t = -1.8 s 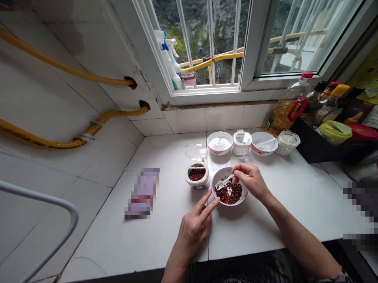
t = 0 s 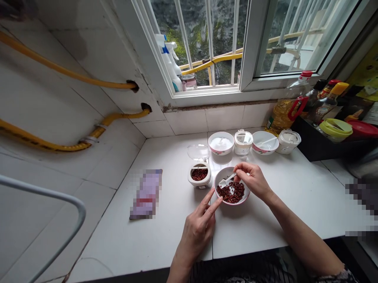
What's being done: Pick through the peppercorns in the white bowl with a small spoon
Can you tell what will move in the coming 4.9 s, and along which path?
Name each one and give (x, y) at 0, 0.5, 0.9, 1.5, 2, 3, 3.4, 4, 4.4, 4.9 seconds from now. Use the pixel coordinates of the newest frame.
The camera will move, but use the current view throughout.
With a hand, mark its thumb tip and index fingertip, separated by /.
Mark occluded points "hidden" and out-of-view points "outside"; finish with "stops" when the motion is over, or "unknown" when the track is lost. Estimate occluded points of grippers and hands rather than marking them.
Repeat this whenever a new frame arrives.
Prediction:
small white plastic spoon: (227, 180) (227, 182) (227, 183) (223, 171) (215, 168) (229, 181) (228, 179) (207, 172) (233, 174) (230, 179)
right hand: (237, 171)/(234, 174) (237, 173)/(233, 177) (236, 174)/(233, 177) (233, 164)/(232, 166) (228, 169)/(221, 170) (237, 172)/(235, 177) (236, 169)/(234, 172) (220, 177)/(207, 176) (240, 167)/(237, 173) (237, 169)/(235, 173)

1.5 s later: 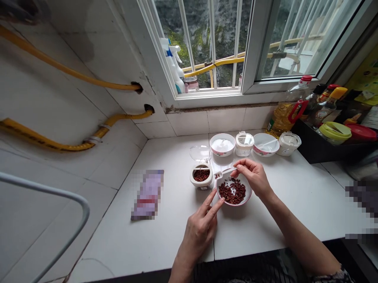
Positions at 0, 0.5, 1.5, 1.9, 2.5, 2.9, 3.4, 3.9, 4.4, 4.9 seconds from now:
small white plastic spoon: (224, 172) (217, 169) (230, 182) (230, 180) (209, 173) (234, 175) (231, 180) (229, 179) (206, 173) (232, 177)
right hand: (235, 165)/(233, 167) (230, 170)/(223, 172) (238, 173)/(236, 178) (238, 170)/(236, 173) (222, 178)/(209, 177) (241, 169)/(238, 174) (239, 170)/(237, 174) (237, 167)/(237, 171) (220, 176)/(209, 178) (239, 172)/(234, 176)

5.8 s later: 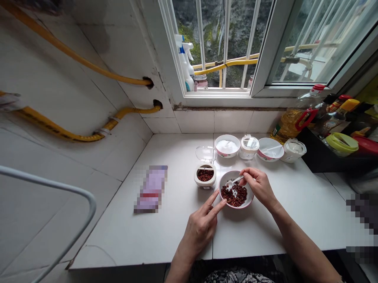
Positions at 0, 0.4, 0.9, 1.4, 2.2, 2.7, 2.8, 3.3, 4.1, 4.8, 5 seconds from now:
small white plastic spoon: (233, 182) (233, 182) (215, 171) (234, 175) (231, 183) (228, 178) (222, 173) (230, 172) (231, 184) stops
right hand: (243, 173)/(239, 177) (243, 173)/(240, 177) (230, 172)/(224, 170) (245, 170)/(240, 172) (241, 174)/(238, 177) (238, 169)/(236, 172) (235, 169)/(231, 170) (244, 171)/(236, 172) (241, 174)/(239, 179) stops

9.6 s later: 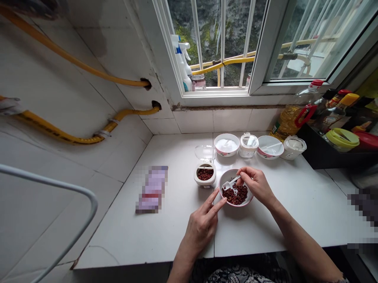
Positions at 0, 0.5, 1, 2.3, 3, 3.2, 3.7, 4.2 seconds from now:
small white plastic spoon: (231, 183) (219, 166) (234, 177) (231, 179) (226, 168) (235, 177) (231, 182) (232, 181)
right hand: (239, 173)/(237, 177) (231, 170)/(225, 169) (241, 172)/(236, 177) (238, 169)/(238, 173) (240, 168)/(233, 168) (243, 171)/(238, 176) stops

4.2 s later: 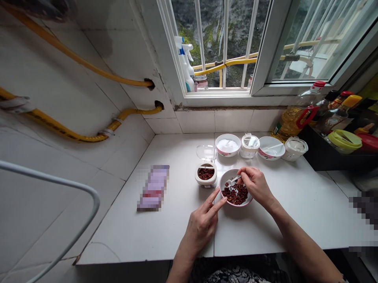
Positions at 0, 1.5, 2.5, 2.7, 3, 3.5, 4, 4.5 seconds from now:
right hand: (242, 172)/(238, 177) (240, 168)/(237, 171) (239, 179)/(234, 184) (240, 175)/(237, 181) stops

